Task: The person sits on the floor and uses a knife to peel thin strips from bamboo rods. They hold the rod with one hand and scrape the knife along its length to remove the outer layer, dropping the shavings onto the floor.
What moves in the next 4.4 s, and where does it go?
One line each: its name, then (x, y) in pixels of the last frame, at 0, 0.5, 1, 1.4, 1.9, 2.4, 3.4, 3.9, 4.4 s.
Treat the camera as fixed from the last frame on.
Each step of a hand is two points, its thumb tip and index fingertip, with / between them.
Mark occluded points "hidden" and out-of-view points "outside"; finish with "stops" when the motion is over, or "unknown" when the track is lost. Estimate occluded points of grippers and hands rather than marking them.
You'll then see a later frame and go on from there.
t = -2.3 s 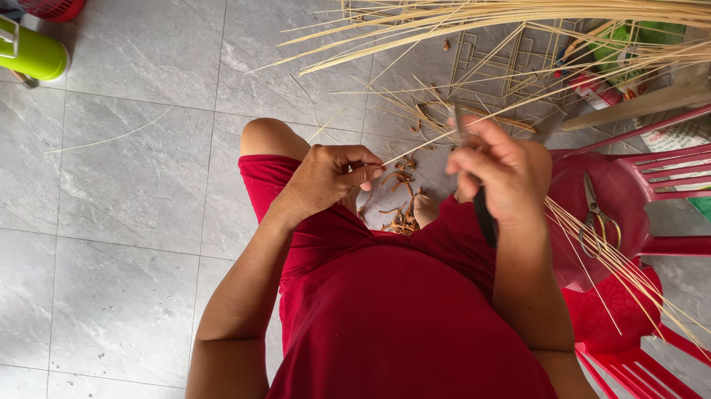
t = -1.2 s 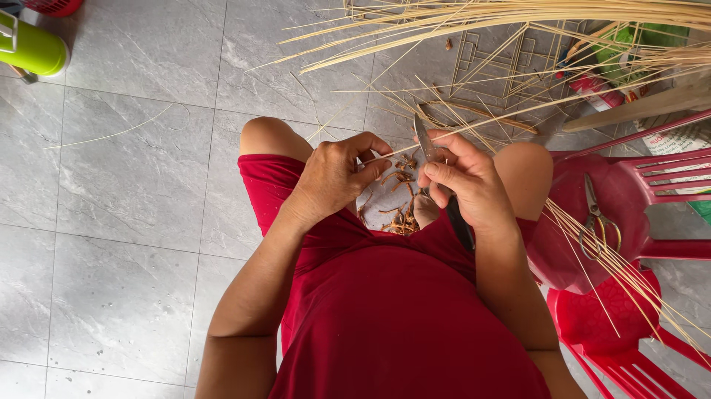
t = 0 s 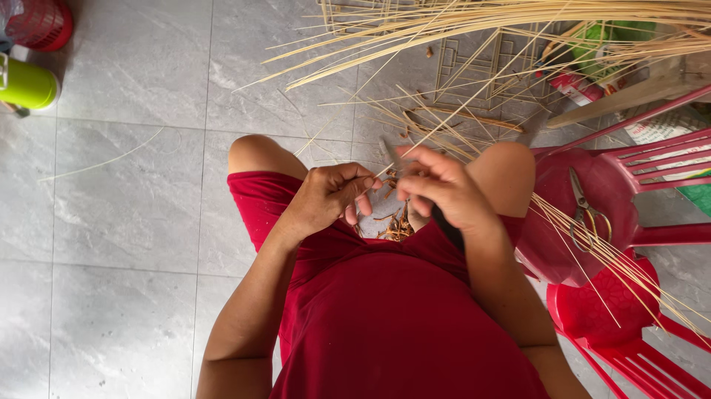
black-handled knife: (420, 194) (484, 172) (586, 220) (538, 221) (523, 206) (524, 215) (512, 106) (592, 117) (586, 178)
thin bamboo strip: (478, 94) (503, 121) (653, 196) (604, 218) (582, 222) (574, 216) hidden hidden hidden
thin bamboo strip: hidden hidden hidden hidden hidden hidden (563, 76) (642, 79) (600, 134)
left hand: (366, 182)/(376, 187) (340, 196)/(348, 196) (365, 180)/(370, 164) (383, 190)/(388, 177) (379, 196)/(382, 187) (371, 198)/(373, 191) (373, 194)/(376, 188) (366, 187)/(370, 176) (402, 163)/(406, 130)
right hand: (416, 174)/(405, 146) (458, 163)/(462, 141) (637, 190)/(636, 189) (563, 192)/(562, 192) (544, 181)/(539, 181) (548, 180)/(534, 188) (541, 68)/(537, 72) (643, 71)/(644, 69) (629, 124)/(629, 129)

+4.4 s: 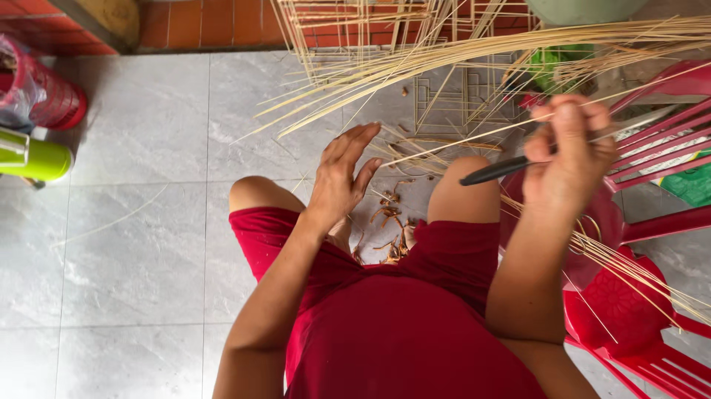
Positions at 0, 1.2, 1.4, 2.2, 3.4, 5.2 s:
black-handled knife: (541, 156) (352, 209) (351, 206) (351, 211) (389, 201) (410, 174)
thin bamboo strip: (544, 116) (203, 122) (198, 138) (242, 152) (342, 143) (367, 129)
left hand: (380, 161)/(379, 132) (193, 129)/(188, 111) (195, 149)/(192, 140) (209, 167)/(209, 157) (226, 181)/(228, 186) (324, 195)/(302, 165)
right hand: (566, 105)/(567, 109) (329, 188)/(317, 152) (326, 175)/(315, 148) (328, 191)/(315, 160) (377, 165)/(369, 143) (410, 150)/(401, 131)

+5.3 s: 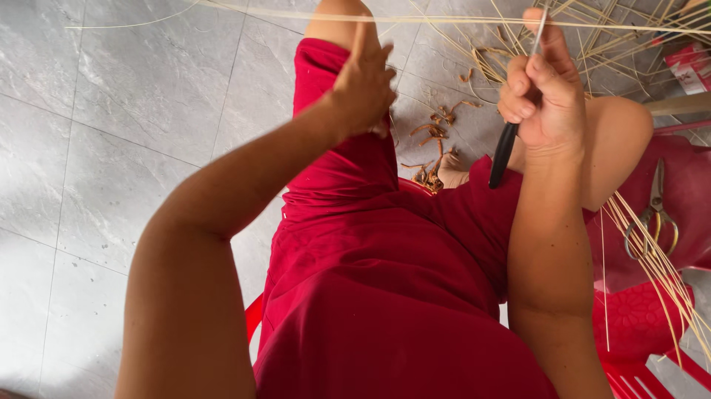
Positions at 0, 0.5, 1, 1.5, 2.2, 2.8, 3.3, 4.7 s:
black-handled knife: (520, 100) (525, 93) (494, 95) (472, 109) (480, 99) (485, 98) (534, 93) (511, 91)
thin bamboo strip: (500, 20) (511, 12) (509, 20) (462, 38) (466, 33) (474, 24) outside (501, 41)
left hand: (390, 114)/(386, 80) (419, 100)/(411, 63) (388, 33)/(392, 10) (436, 55)/(437, 49) (441, 45)/(439, 40) (452, 33)/(450, 37) (393, 13)/(395, 14) (457, 69)/(461, 65)
right hand: (541, 61)/(540, 29) (544, 53)/(542, 19) (501, 56)/(495, 19) (461, 77)/(455, 38) (467, 70)/(469, 29) (477, 70)/(479, 25) (549, 63)/(551, 9) (504, 62)/(515, 24)

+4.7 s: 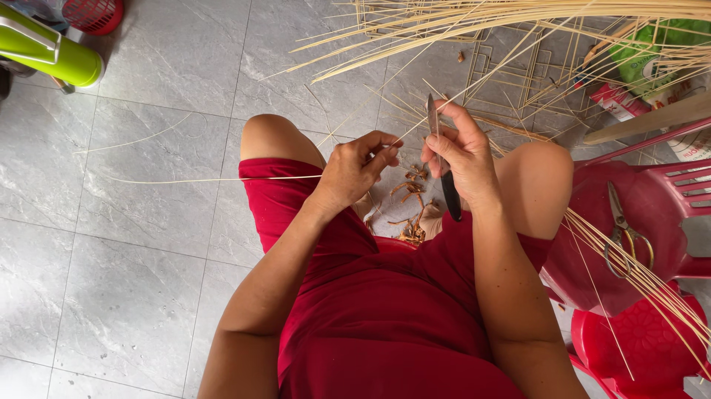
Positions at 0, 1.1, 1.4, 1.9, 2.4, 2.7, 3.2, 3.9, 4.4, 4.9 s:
black-handled knife: (442, 157) (461, 148) (470, 138) (466, 145) (423, 178) (415, 179) (411, 188) (431, 172) (421, 170) (412, 169)
thin bamboo strip: (422, 122) (423, 136) (408, 140) (339, 113) (334, 113) (389, 119) (414, 186) (345, 106) (392, 130) (391, 129)
left hand: (392, 150)/(397, 144) (379, 169)/(382, 163) (345, 182)/(350, 175) (293, 180)/(299, 174) (326, 138)/(336, 135) (377, 146)/(384, 135) (431, 198)/(426, 184) (345, 120)/(345, 110) (383, 140)/(387, 138) (378, 145)/(380, 147)
right hand: (429, 137)/(431, 107) (454, 117)/(456, 104) (464, 107)/(466, 96) (451, 105)/(451, 88) (404, 136)/(391, 137) (404, 144)/(400, 141) (391, 144)/(392, 149) (404, 156)/(396, 140) (407, 150)/(393, 119) (400, 148)/(388, 134)

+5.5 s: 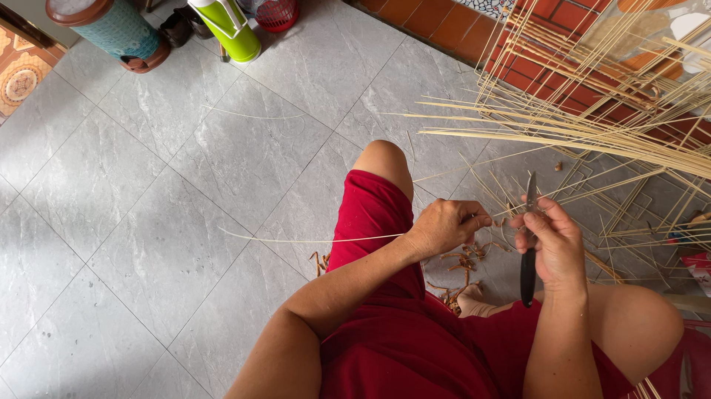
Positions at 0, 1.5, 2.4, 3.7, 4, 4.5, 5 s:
black-handled knife: (529, 238) (546, 252) (564, 259) (632, 261) (543, 262) (587, 264) (596, 258)
thin bamboo strip: (511, 211) (534, 213) (518, 211) (499, 202) (530, 224) (526, 221) (542, 221)
left hand: (488, 221)/(484, 225) (510, 215)/(508, 216) (499, 217)/(497, 215) (475, 211)/(473, 211) (518, 224)/(517, 222) (489, 220)/(489, 219) (480, 217)/(481, 218)
right hand: (530, 214)/(526, 202) (546, 235)/(550, 207) (575, 236)/(575, 205) (642, 238)/(652, 219) (548, 240)/(546, 212) (592, 242)/(594, 219) (605, 236)/(611, 220)

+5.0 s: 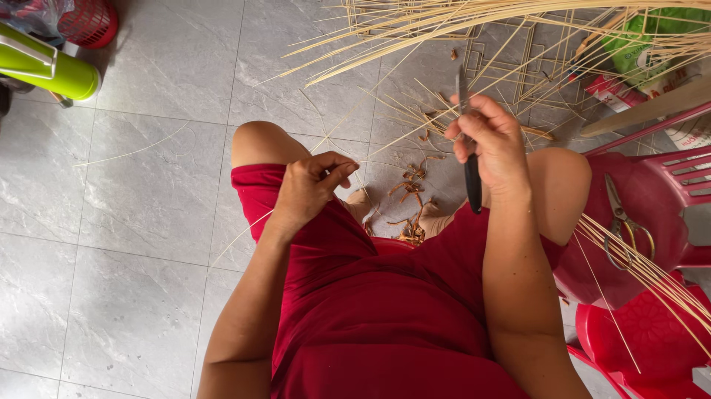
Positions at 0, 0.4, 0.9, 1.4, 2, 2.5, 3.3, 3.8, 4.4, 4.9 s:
black-handled knife: (468, 142) (462, 150) (460, 149) (464, 142) (458, 146) (434, 156) (484, 135) (455, 151) (463, 137) (457, 146)
thin bamboo strip: (405, 136) (395, 130) (409, 131) (407, 134) (421, 127) (414, 128) (408, 128) (408, 129) (414, 128) (408, 133)
left hand: (349, 166)/(353, 165) (351, 161)/(355, 158) (365, 155)/(366, 154) (360, 162)/(361, 160) (390, 147)/(395, 141) (384, 147)/(384, 146) (363, 154)/(365, 153) (369, 154)/(371, 153) (380, 151)/(380, 151) (366, 160)/(368, 158)
right hand: (465, 117)/(462, 99) (457, 130)/(457, 91) (449, 133)/(444, 105) (460, 121)/(454, 105) (449, 129)/(443, 103) (423, 139)/(415, 123) (482, 107)/(481, 81) (444, 131)/(438, 107) (457, 116)/(451, 96) (446, 127)/(438, 105)

